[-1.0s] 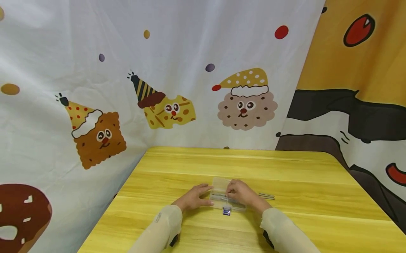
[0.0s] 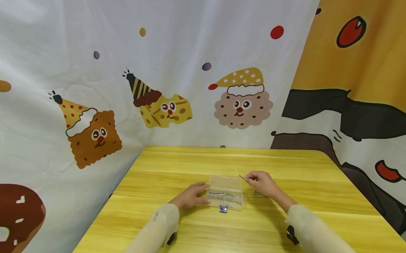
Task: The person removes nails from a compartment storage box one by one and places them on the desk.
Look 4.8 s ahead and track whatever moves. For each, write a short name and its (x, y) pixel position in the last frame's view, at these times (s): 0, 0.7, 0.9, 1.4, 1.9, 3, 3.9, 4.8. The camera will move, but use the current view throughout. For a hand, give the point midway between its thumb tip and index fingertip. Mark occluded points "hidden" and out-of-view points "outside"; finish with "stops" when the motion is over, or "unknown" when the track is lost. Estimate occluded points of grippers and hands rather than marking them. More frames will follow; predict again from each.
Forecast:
silver metal nail: (244, 179) (260, 191) (260, 191) (261, 191) (261, 191) hidden (263, 191) (263, 191)
right hand: (246, 181) (265, 189) (265, 190) (265, 191) (264, 187) (236, 185) (223, 193) (221, 195)

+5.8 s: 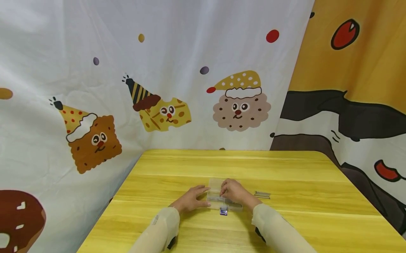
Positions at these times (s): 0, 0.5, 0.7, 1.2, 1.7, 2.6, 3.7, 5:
silver metal nail: hidden hidden hidden (218, 191) (231, 188) (261, 192) (261, 199) hidden
right hand: (222, 199) (222, 198) (222, 198) (222, 193) (238, 190) (265, 195) (269, 199) (247, 188)

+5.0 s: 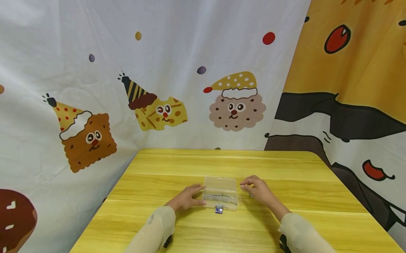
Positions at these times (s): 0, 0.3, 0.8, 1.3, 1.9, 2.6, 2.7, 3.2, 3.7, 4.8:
right hand: (242, 187) (236, 189) (231, 192) (229, 195) stops

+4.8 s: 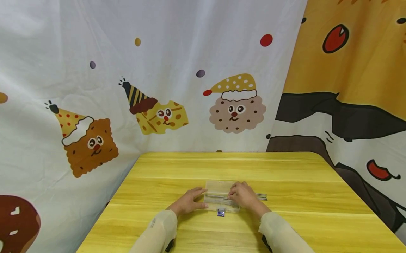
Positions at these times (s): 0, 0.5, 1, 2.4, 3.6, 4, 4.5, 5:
silver metal nail: (223, 196) (227, 194) (236, 192) (259, 201) hidden hidden (261, 201) (261, 201)
right hand: (230, 200) (232, 197) (243, 193) (266, 200) (248, 187) (239, 188) (227, 190) (224, 194)

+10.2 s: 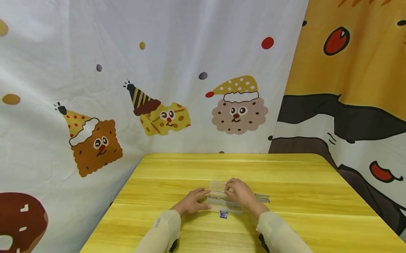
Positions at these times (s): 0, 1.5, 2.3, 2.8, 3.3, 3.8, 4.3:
silver metal nail: (221, 191) (262, 195) stops
right hand: (226, 194) (268, 200) (267, 202) (264, 197) (250, 191) (239, 189) (232, 191)

